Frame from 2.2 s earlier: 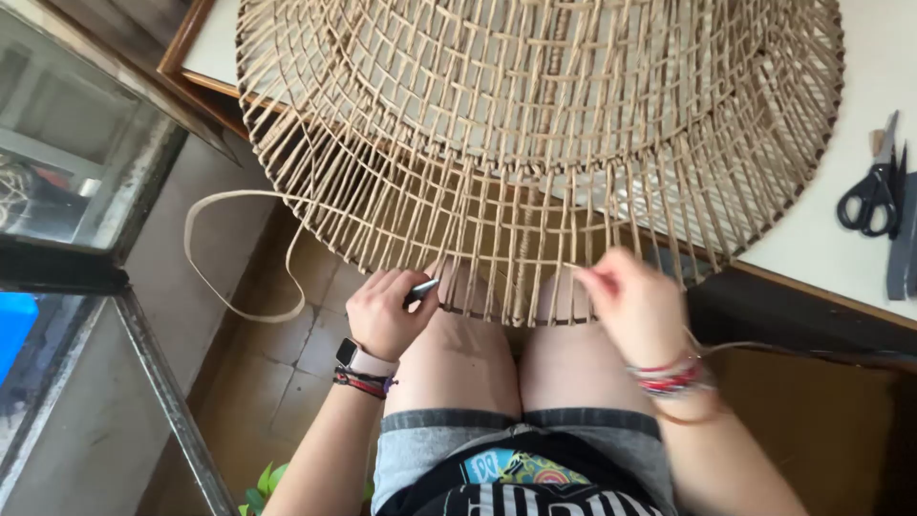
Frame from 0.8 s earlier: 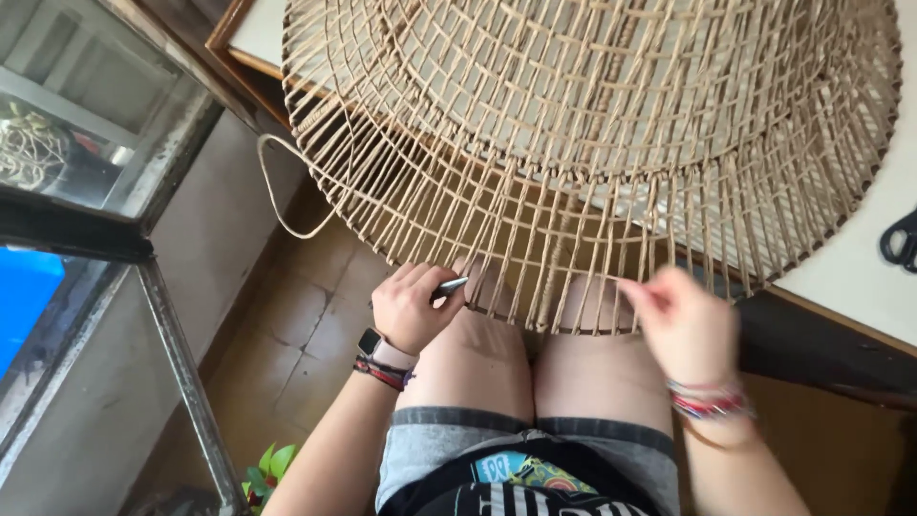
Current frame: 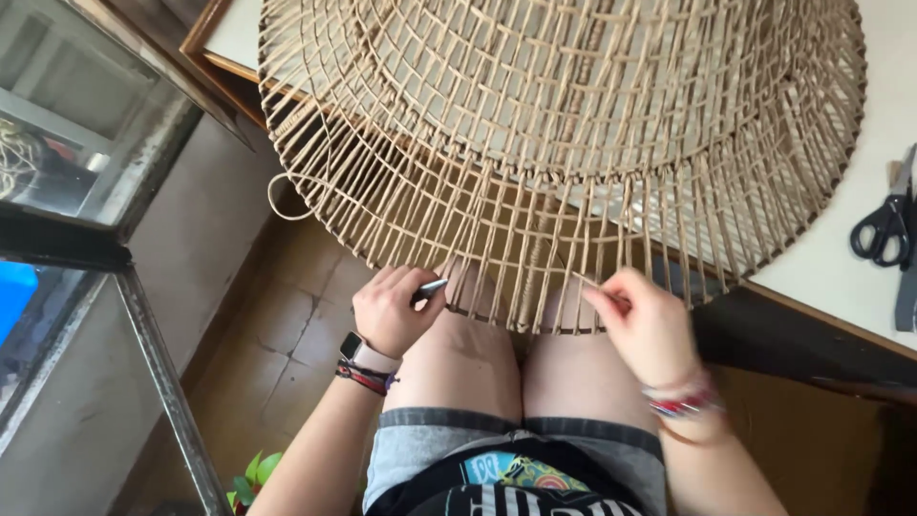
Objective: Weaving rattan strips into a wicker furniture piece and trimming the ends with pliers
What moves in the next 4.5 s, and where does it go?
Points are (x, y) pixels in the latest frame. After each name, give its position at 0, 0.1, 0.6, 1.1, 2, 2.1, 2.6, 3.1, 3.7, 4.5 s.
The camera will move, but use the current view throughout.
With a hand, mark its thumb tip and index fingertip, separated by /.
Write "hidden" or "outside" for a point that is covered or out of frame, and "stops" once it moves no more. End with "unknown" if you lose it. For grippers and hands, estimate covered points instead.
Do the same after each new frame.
yellow and black needle-nose pliers: (427, 290) (427, 290) (426, 288) (343, 292) (348, 240) (346, 238) (460, 331) (481, 316) (536, 284) (579, 271)
long rattan strip: (582, 278) (610, 277) (676, 292) (584, 273) (610, 277) (613, 275) (603, 269) (605, 264) (608, 284) (602, 289)
left hand: (445, 288)/(436, 285) (443, 287)/(434, 286) (441, 287)/(432, 284) (352, 273)/(371, 246) (352, 207)/(361, 170) (351, 207)/(362, 171) (469, 305)/(484, 259) (486, 294)/(484, 245) (550, 285)/(562, 257) (549, 270)/(553, 273)
right hand: (585, 295)/(600, 294) (631, 284)/(652, 293) (711, 303)/(728, 317) (602, 274)/(633, 292) (630, 272)/(670, 296) (630, 269)/(672, 296) (619, 268)/(668, 290) (618, 259)/(662, 292) (629, 288)/(629, 291) (618, 300)/(618, 310)

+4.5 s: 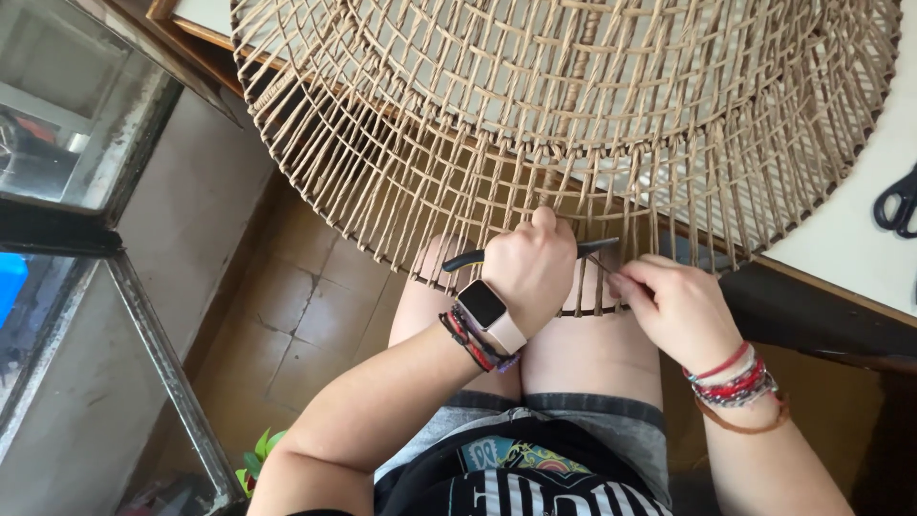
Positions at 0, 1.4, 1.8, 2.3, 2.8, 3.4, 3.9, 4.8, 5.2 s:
large woven wicker shade: (565, 115) (565, 115) (565, 115) (533, 99) (542, 89) (535, 99) (556, 99) (547, 87) (547, 87)
yellow and black needle-nose pliers: (579, 249) (389, 228) (368, 267) (351, 273) (267, 180) (359, 247) (354, 246) (480, 353) (373, 307)
long rattan strip: (603, 267) (580, 242) (616, 250) (584, 265) (495, 272) (506, 275) (522, 266) (545, 367) (237, 286)
left hand: (547, 248)/(552, 251) (412, 227)/(399, 170) (366, 262)/(363, 203) (364, 261)/(296, 222) (263, 183)/(223, 129) (352, 214)/(395, 198) (373, 226)/(394, 197) (494, 365)/(484, 301) (380, 307)/(378, 268)
right hand: (620, 279)/(619, 288) (603, 242)/(651, 279) (631, 252)/(648, 256) (612, 292)/(610, 293) (515, 297)/(523, 302) (523, 288)/(560, 314) (543, 273)/(552, 300) (571, 385)/(571, 377) (626, 368)/(619, 360)

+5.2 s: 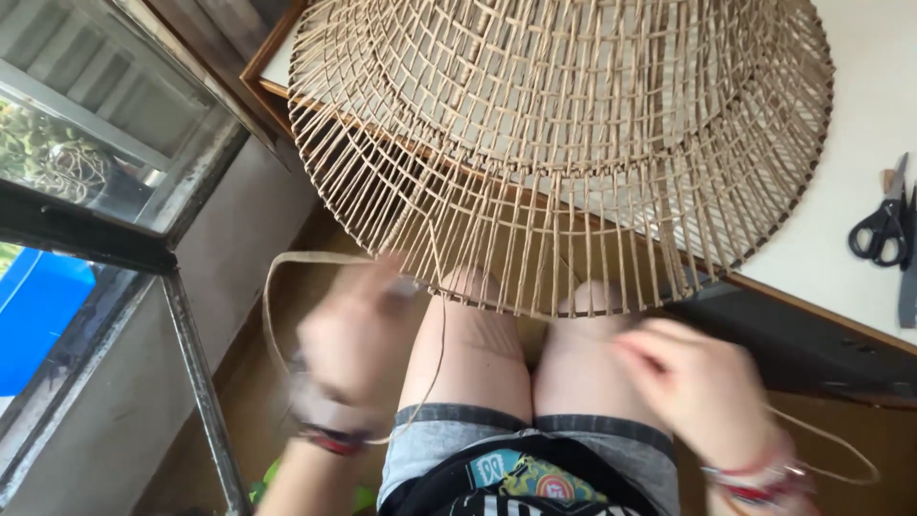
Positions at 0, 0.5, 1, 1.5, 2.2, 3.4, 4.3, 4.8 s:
yellow and black needle-nose pliers: (400, 290) (502, 331) (507, 338) (408, 277) (509, 334) (452, 317) (488, 322) (477, 314)
long rattan strip: (294, 258) (232, 292) (308, 270) (522, 277) (339, 303) (262, 348) (393, 321) (404, 320)
left hand: (405, 290)/(406, 256) (524, 333)/(525, 282) (509, 345)/(520, 323) (430, 276)/(428, 265) (520, 330)/(529, 278) (470, 311)/(466, 315) (391, 244)/(390, 242) (429, 243)/(430, 239)
right hand: (620, 352)/(614, 348) (548, 338)/(547, 331) (548, 344)/(550, 341) (615, 314)/(615, 303) (539, 329)/(538, 319) (484, 310)/(490, 300) (492, 377)/(467, 357) (476, 338)/(448, 348)

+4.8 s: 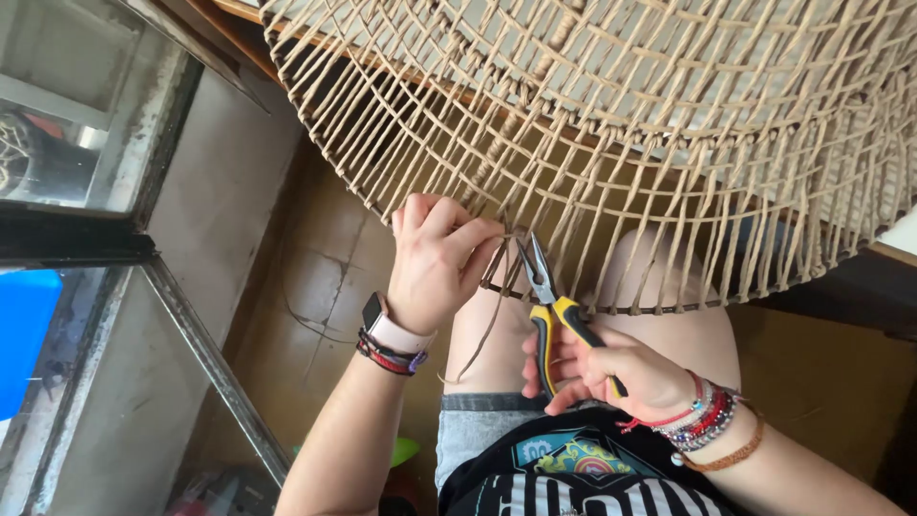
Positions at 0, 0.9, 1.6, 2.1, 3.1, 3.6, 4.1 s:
yellow and black needle-nose pliers: (559, 312) (652, 357) (693, 339) (633, 338) (656, 320) (788, 312) (657, 346)
long rattan strip: (480, 337) (448, 265) (522, 259) (450, 258) (452, 263) (500, 252) (429, 218)
left hand: (500, 237)/(499, 228) (573, 308)/(563, 300) (556, 301)/(506, 272) (574, 274)/(555, 275) (613, 276)/(592, 288) (630, 322)/(606, 298) (492, 273)/(458, 282)
right hand: (564, 345)/(525, 352) (671, 396)/(646, 394) (708, 382)/(726, 378) (649, 384)/(612, 363) (684, 367)/(640, 351) (789, 359)/(779, 348) (673, 382)/(659, 376)

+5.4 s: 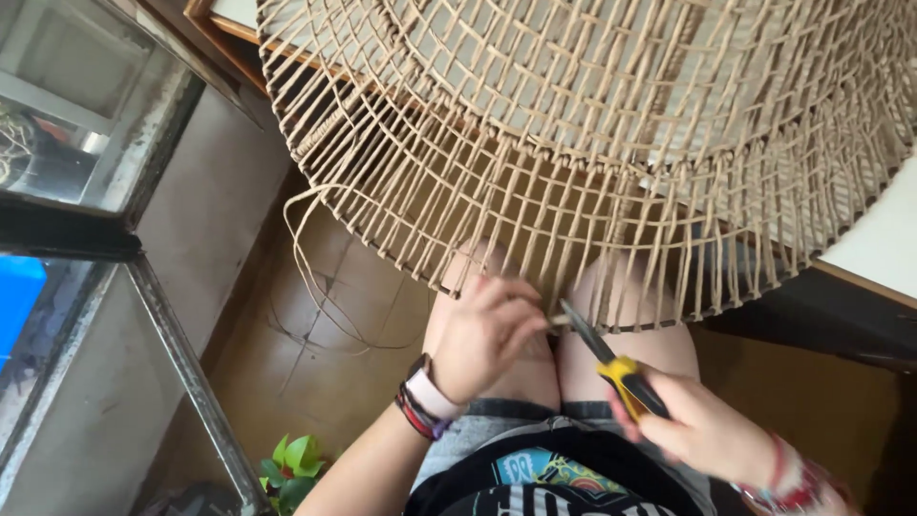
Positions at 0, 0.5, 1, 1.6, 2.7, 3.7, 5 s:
large woven wicker shade: (595, 126) (595, 126) (595, 126) (595, 126) (595, 126) (595, 126) (593, 103)
yellow and black needle-nose pliers: (619, 371) (563, 324) (633, 368) (680, 360) (716, 376) (836, 378) (474, 309)
long rattan strip: (344, 191) (339, 187) (352, 187) (363, 191) (380, 195) (381, 204) (713, 276)
left hand: (547, 325)/(537, 314) (501, 278)/(489, 276) (572, 320)/(559, 313) (554, 325)/(508, 288) (601, 311)/(603, 282) (591, 317)/(577, 312) (501, 303)/(485, 299)
right hand: (636, 415)/(609, 413) (591, 367)/(561, 367) (648, 411)/(615, 393) (694, 398)/(683, 376) (744, 416)/(706, 410) (828, 427)/(802, 392) (780, 285)/(805, 295)

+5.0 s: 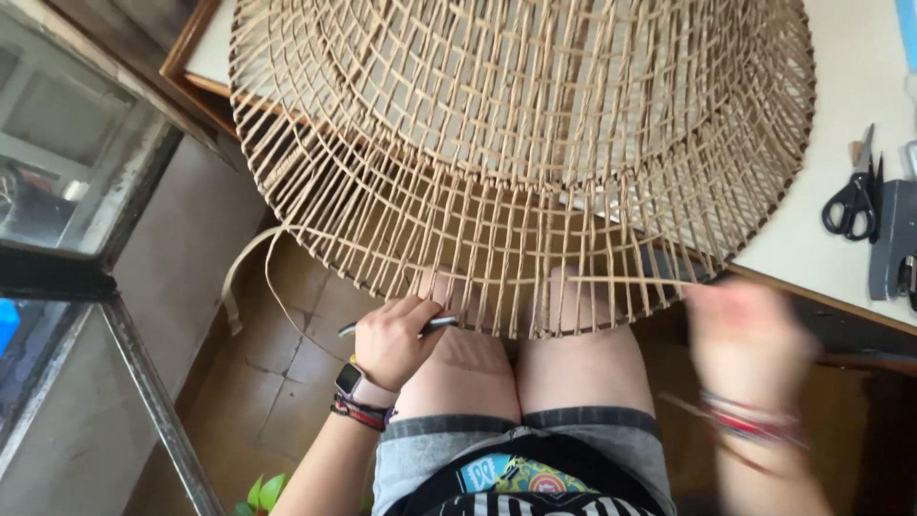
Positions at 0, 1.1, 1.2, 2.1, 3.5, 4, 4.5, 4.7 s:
long rattan strip: (630, 280) (641, 294) (571, 292) (582, 295) (575, 287) (572, 289) (586, 286) (689, 294)
right hand: (696, 286)/(719, 294) (702, 321)/(714, 319) (572, 316)/(584, 304) (570, 302)/(582, 298) (578, 301)/(587, 298) (576, 298)/(589, 296) (601, 295)/(621, 309) (721, 328)/(737, 328)

